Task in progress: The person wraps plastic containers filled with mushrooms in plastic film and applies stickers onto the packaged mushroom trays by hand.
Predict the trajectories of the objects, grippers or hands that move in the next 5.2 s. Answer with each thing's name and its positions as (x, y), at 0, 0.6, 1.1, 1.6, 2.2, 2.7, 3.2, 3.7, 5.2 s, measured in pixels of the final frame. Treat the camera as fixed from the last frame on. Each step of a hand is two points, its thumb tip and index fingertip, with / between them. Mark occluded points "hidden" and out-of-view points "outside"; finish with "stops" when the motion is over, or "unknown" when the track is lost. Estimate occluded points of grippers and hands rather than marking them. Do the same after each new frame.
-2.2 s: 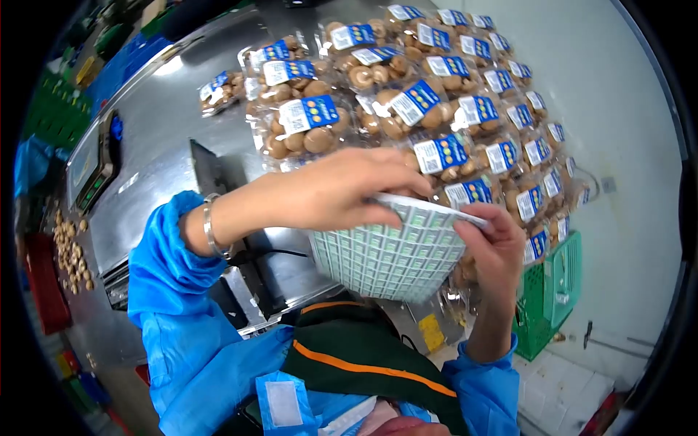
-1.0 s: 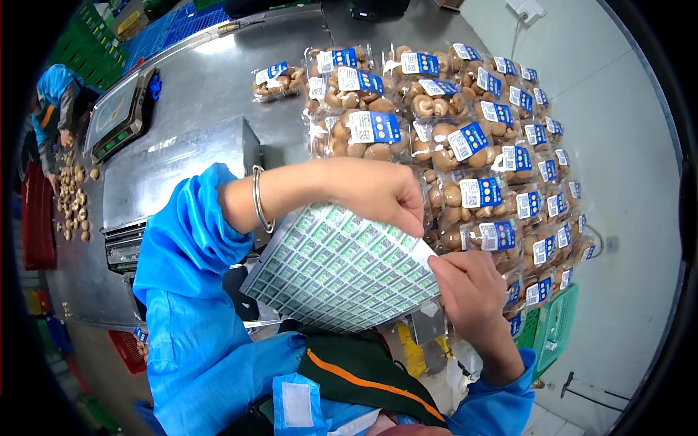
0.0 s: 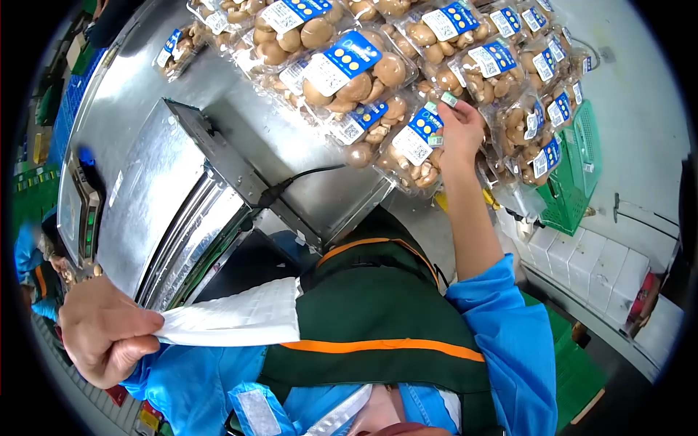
sheet of green stickers: (234, 316) (169, 329) (157, 325) (138, 301) (130, 259) (120, 252) (111, 249) (119, 247) (408, 77)
small green sticker: (449, 99) (357, 28) hidden hidden hidden hidden hidden hidden hidden
left hand: (162, 350)/(151, 320) (131, 357)/(125, 330) (133, 349)/(133, 326) (114, 318)/(115, 297) (108, 279)/(112, 259) (96, 274)/(102, 254) (90, 269)/(96, 246) (93, 267)/(102, 241) (438, 16)/(412, 17)
right hand: (440, 106)/(452, 103) (370, 27)/(373, 35) (353, 40)/(371, 38) outside outside outside outside outside (494, 59)/(493, 42)

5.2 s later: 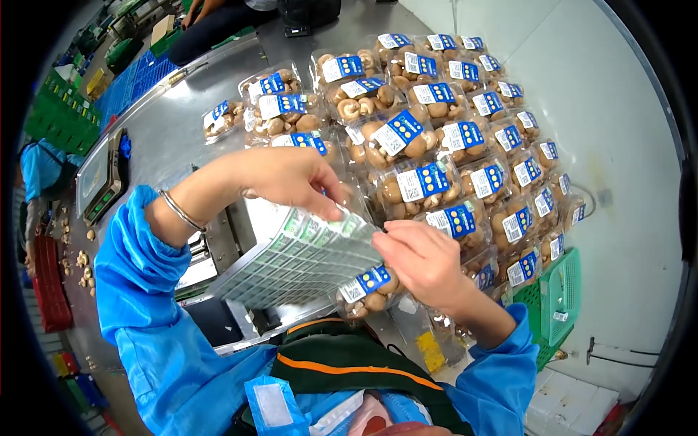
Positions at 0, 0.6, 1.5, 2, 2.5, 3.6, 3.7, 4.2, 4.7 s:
sheet of green stickers: (300, 259) (285, 184) (286, 197) (283, 195) (318, 185) (310, 203) (299, 198) (273, 187) (270, 186)
left hand: (338, 217)/(334, 207) (289, 147)/(301, 136) (292, 162)/(302, 151) (285, 169)/(297, 158) (313, 158)/(324, 147) (328, 163)/(330, 160) (322, 162)/(323, 160) (281, 158)/(284, 154) (276, 160)/(280, 156)
right hand: (385, 251)/(382, 240) (330, 181)/(327, 152) (430, 119)/(434, 121) (415, 110)/(429, 110) (484, 123)/(482, 127) (355, 186)/(357, 178) (351, 184)/(350, 177) (384, 68)/(397, 72) (380, 79)/(399, 78)

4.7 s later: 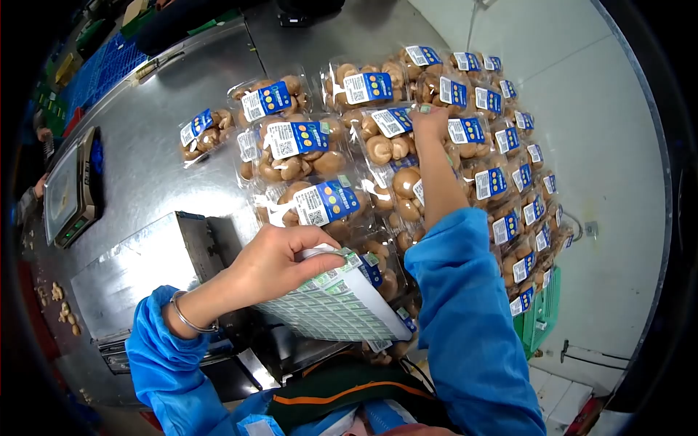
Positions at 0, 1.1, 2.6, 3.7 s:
sheet of green stickers: (333, 300) (294, 298) (366, 288) (287, 257)
left hand: (336, 265)/(334, 251) (299, 243)/(309, 229) (344, 229)/(340, 233) (167, 184)/(180, 181)
right hand: (413, 107)/(434, 109) (395, 80)/(399, 88) (484, 121)/(491, 125) (469, 95)/(469, 95)

